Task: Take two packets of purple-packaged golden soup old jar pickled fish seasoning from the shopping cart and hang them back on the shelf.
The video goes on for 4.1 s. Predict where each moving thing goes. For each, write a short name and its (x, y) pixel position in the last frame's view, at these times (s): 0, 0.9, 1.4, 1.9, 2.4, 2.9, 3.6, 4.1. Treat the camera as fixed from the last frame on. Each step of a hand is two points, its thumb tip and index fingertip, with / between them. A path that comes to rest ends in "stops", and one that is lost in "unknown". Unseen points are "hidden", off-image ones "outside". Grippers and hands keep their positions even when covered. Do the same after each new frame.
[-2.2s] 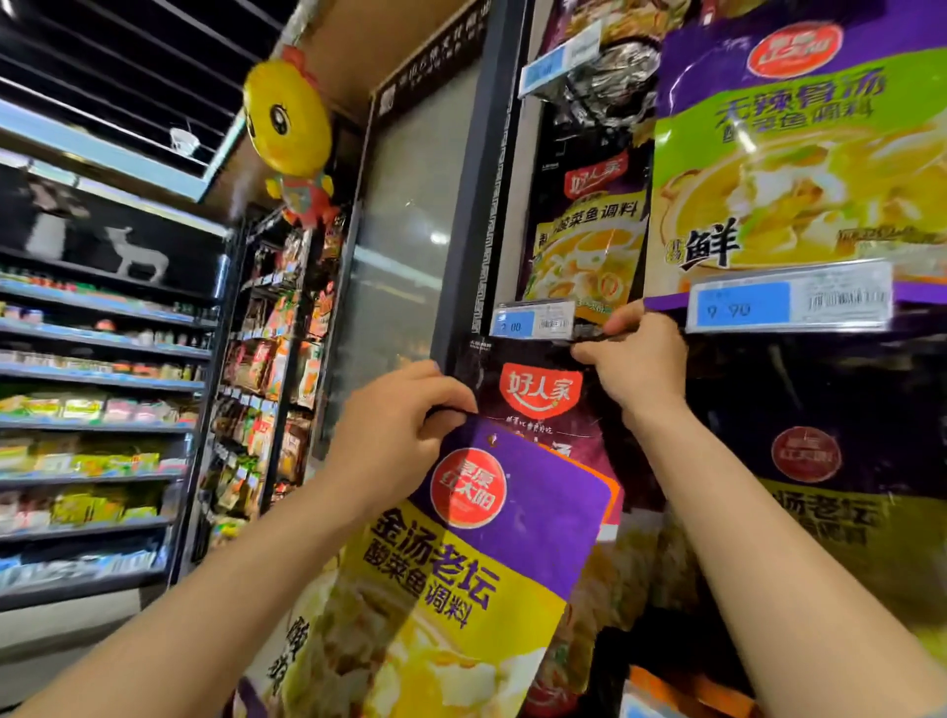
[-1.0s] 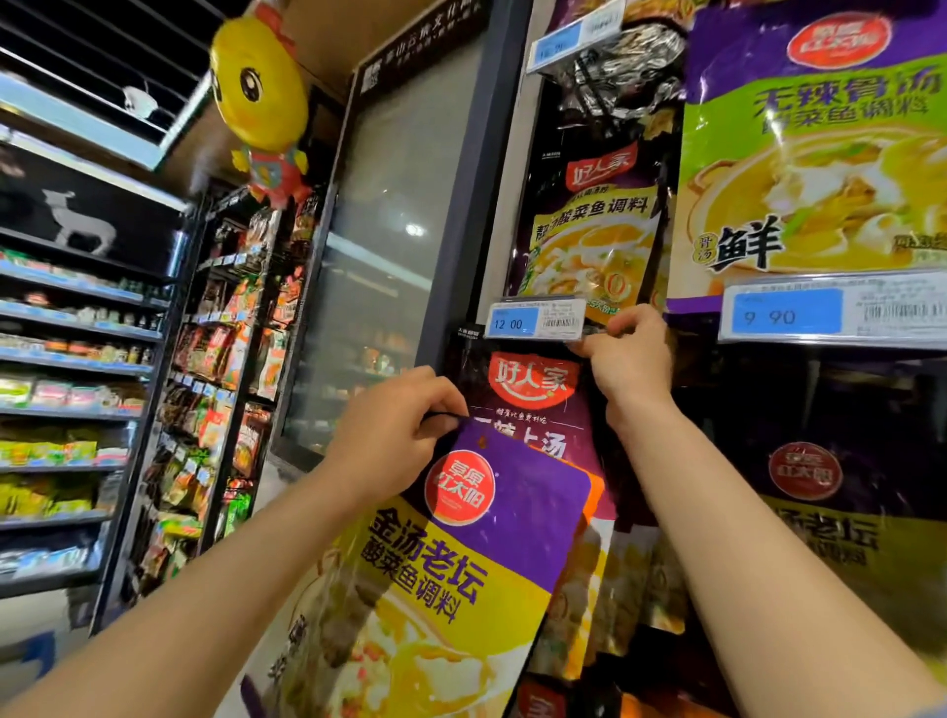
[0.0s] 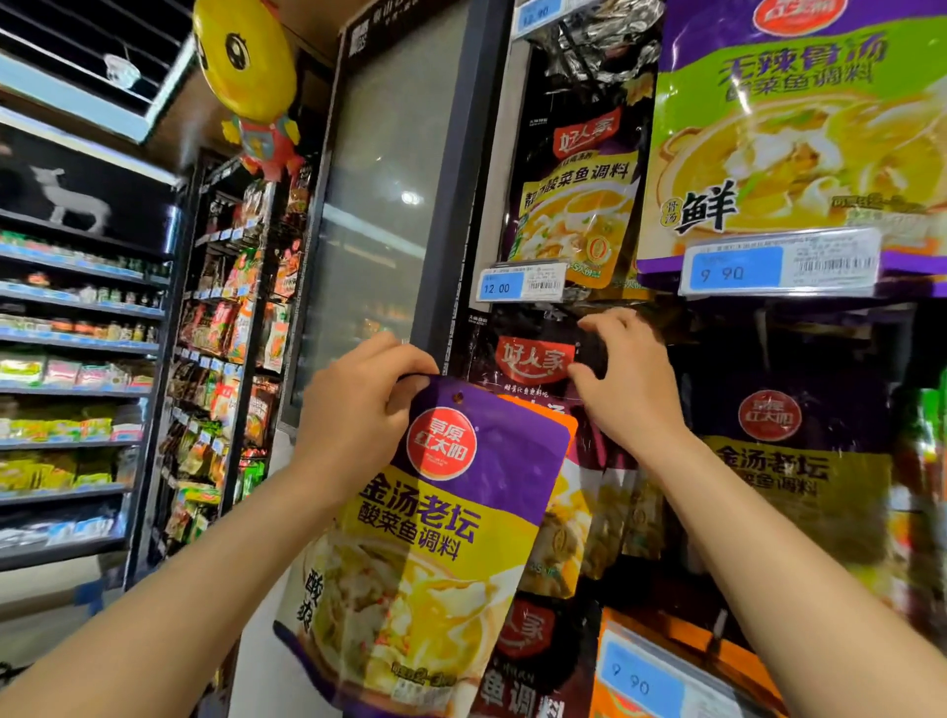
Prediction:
maroon pickled fish seasoning packet: (550, 444) (511, 446) stops
left hand: (422, 375)/(434, 371) (756, 645)/(925, 685) unknown

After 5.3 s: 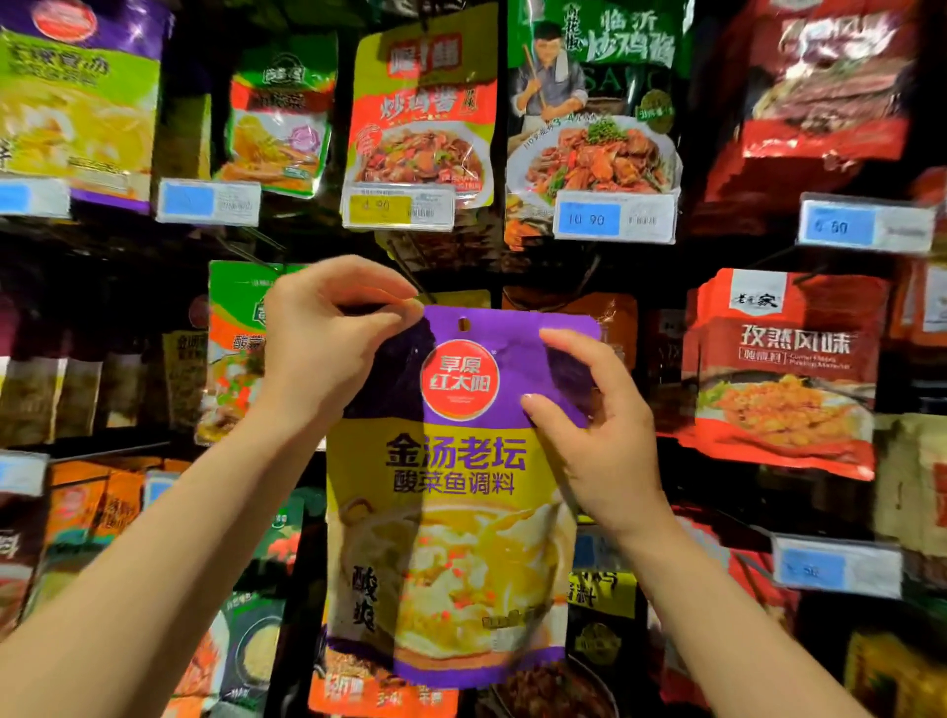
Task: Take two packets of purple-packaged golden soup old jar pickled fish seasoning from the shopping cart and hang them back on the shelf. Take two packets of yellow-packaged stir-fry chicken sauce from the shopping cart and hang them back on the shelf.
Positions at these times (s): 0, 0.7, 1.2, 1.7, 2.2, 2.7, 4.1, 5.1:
purple and yellow golden soup seasoning packets: (454, 496) (157, 518) outside (50, 353) (87, 364) (90, 344) hidden hidden
left hand: (422, 309)/(418, 293) (78, 456)/outside outside outside (31, 310)/(29, 282) (47, 361)/(63, 333) unknown
right hand: (527, 398)/(545, 333) (231, 400)/(213, 338) (49, 295)/(46, 242) (77, 263)/(89, 218) (124, 288)/(141, 252) (23, 385)/(54, 343) outside unknown

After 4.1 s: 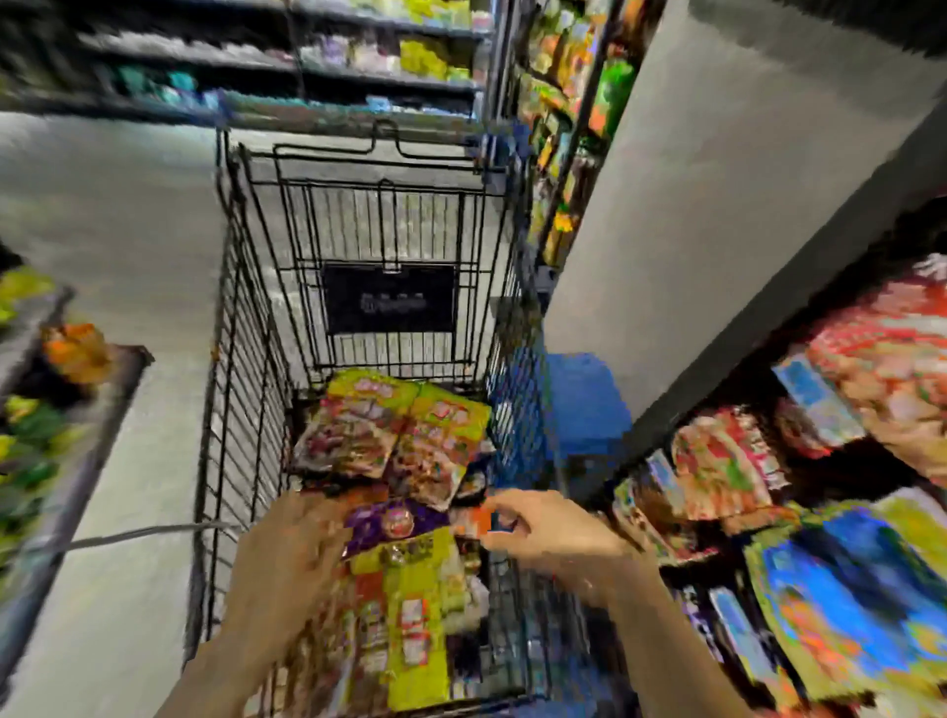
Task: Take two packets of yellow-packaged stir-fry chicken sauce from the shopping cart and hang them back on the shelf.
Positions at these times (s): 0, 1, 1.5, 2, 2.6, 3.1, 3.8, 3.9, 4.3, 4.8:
yellow stir-fry chicken sauce packets: (358, 425) (358, 425) (388, 440) (421, 456) (423, 471) (399, 478) (421, 434) (422, 434) (426, 425) (431, 429)
orange and black chicken sauce packet: hidden (335, 395) (335, 395) (335, 395) (335, 395) (335, 395) (357, 439) (364, 445) (363, 495) (363, 495)
left hand: (349, 530)/(345, 524) (267, 415)/(256, 372) (272, 410)/(254, 376) (271, 413)/(256, 380) (269, 412)/(254, 380) (309, 445)/(310, 410) (355, 398)/(339, 387) (365, 407)/(348, 395) (388, 405)/(382, 364) (391, 381)/(391, 373)

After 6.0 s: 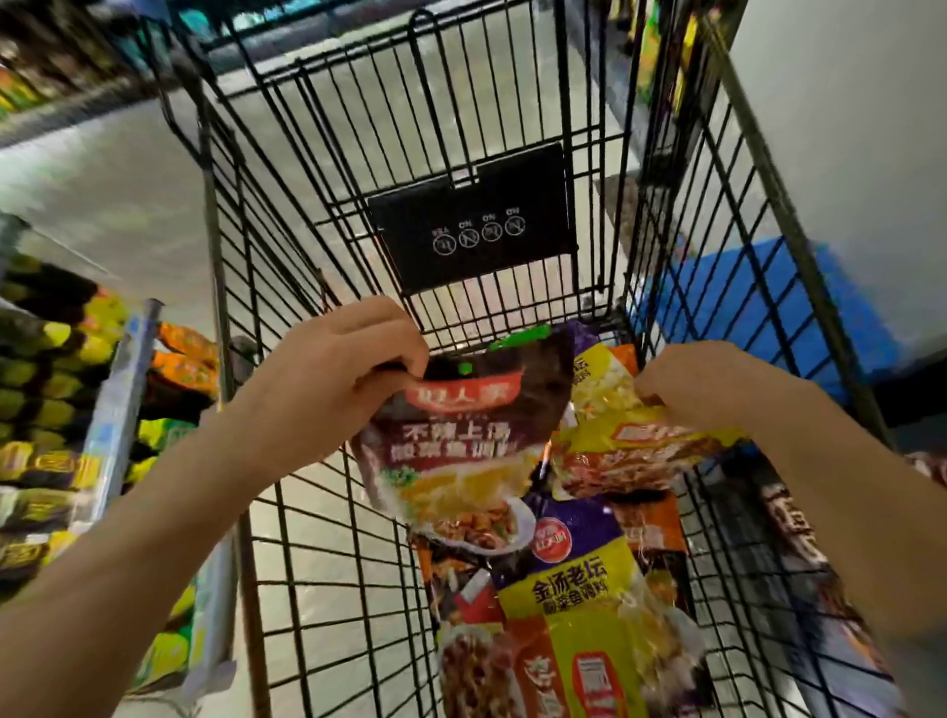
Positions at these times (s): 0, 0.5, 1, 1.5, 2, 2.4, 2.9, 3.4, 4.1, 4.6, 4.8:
yellow stir-fry chicken sauce packets: (633, 447) (614, 431) (610, 434) (611, 434) (606, 439) (605, 460) (626, 487) (668, 553) hidden hidden hidden
orange and black chicken sauce packet: (481, 526) (481, 526) (481, 526) (481, 526) (511, 411) (476, 496) (471, 493) (482, 516) hidden hidden hidden
maroon pickled fish seasoning packet: (462, 437) (489, 494) (488, 501) (497, 499) (483, 497) (448, 578) (438, 596) (446, 634) hidden hidden hidden
left hand: (408, 364)/(419, 364) (499, 399)/(512, 377) (510, 423)/(512, 393) (531, 431)/(528, 384) (505, 403)/(503, 390) (400, 583)/(458, 576) (401, 567)/(408, 554) (399, 618)/(414, 594) unknown
right hand: (656, 397)/(646, 405) (667, 375)/(660, 398) (655, 388)/(644, 407) (652, 390)/(647, 408) (647, 395)/(636, 402) (630, 439)/(635, 421) (716, 483)/(717, 493) (742, 520)/(720, 504) unknown

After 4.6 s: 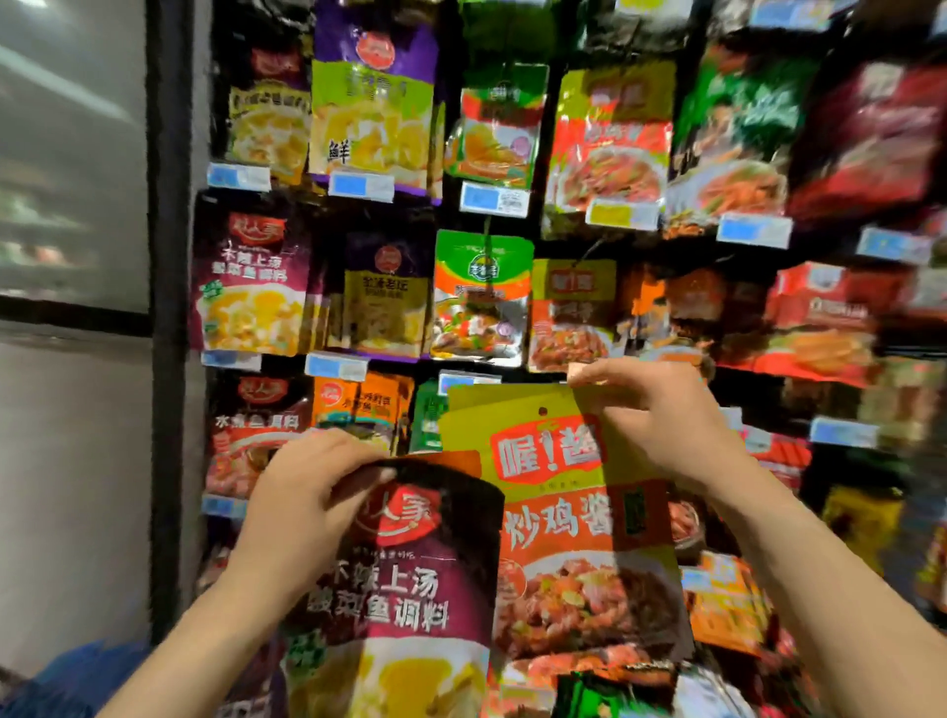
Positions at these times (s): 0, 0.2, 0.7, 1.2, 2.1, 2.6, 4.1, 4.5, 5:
yellow stir-fry chicken sauce packets: (570, 526) (691, 508) (757, 474) (639, 351) (618, 321) (631, 323) (632, 321) (622, 315) (624, 322)
orange and black chicken sauce packet: (447, 463) (576, 455) (576, 362) (576, 303) (577, 291) (577, 284) hidden hidden hidden
maroon pickled fish seasoning packet: (392, 607) (540, 581) (627, 522) (541, 377) (543, 348) (546, 358) (547, 323) (542, 315) (541, 329)
left hand: (393, 473)/(391, 461) (533, 462)/(521, 452) (622, 419)/(604, 414) (556, 299)/(546, 297) (559, 283)/(554, 281) (557, 286)/(550, 283) (568, 241)/(568, 239) (560, 236)/(557, 232) (557, 255)/(558, 252)
right hand: (611, 409)/(571, 383) (712, 379)/(690, 356) (757, 351)/(733, 342) (674, 255)/(673, 241) (630, 231)/(639, 224) (616, 241)/(605, 233) (636, 236)/(659, 222) (630, 234)/(654, 209) (633, 246)/(647, 222)

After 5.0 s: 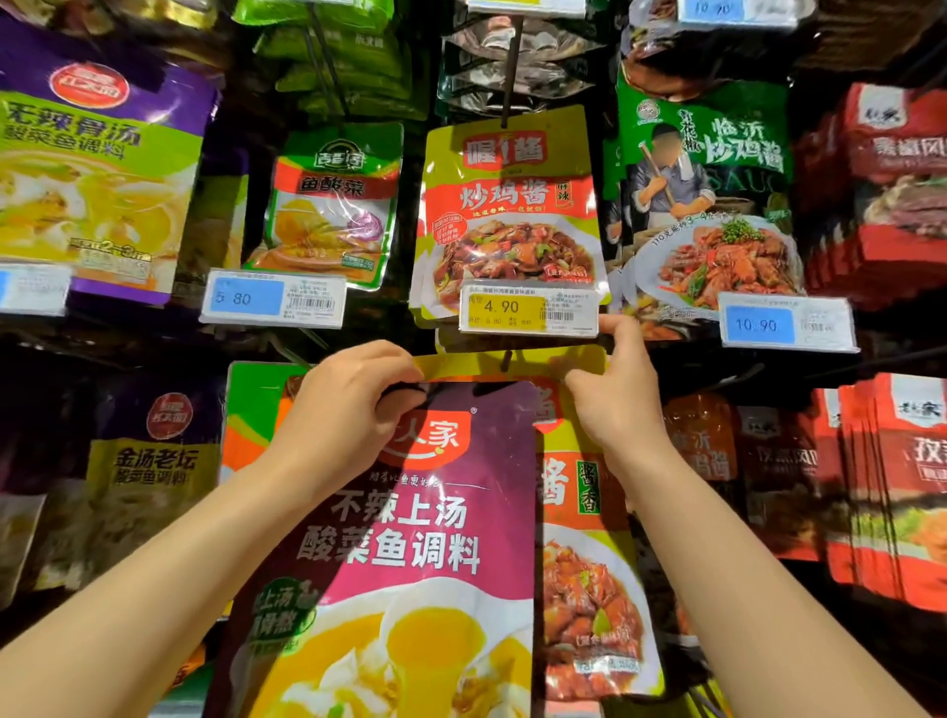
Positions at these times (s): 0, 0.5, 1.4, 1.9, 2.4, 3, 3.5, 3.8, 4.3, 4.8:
yellow stir-fry chicken sauce packets: (574, 518) (509, 466) (495, 459) (495, 459) (495, 459) hidden hidden hidden hidden hidden
orange and black chicken sauce packet: hidden hidden (435, 496) outside hidden hidden hidden hidden hidden hidden
maroon pickled fish seasoning packet: (392, 563) (361, 693) outside outside outside outside outside outside outside outside
left hand: (417, 395)/(421, 388) (358, 492)/(358, 476) (379, 533)/(361, 511) (36, 684)/outside unknown
right hand: (565, 367)/(581, 322) (493, 559)/(477, 475) (470, 549)/(486, 538) (259, 601)/(284, 585) (37, 573)/(75, 541) outside outside outside outside outside

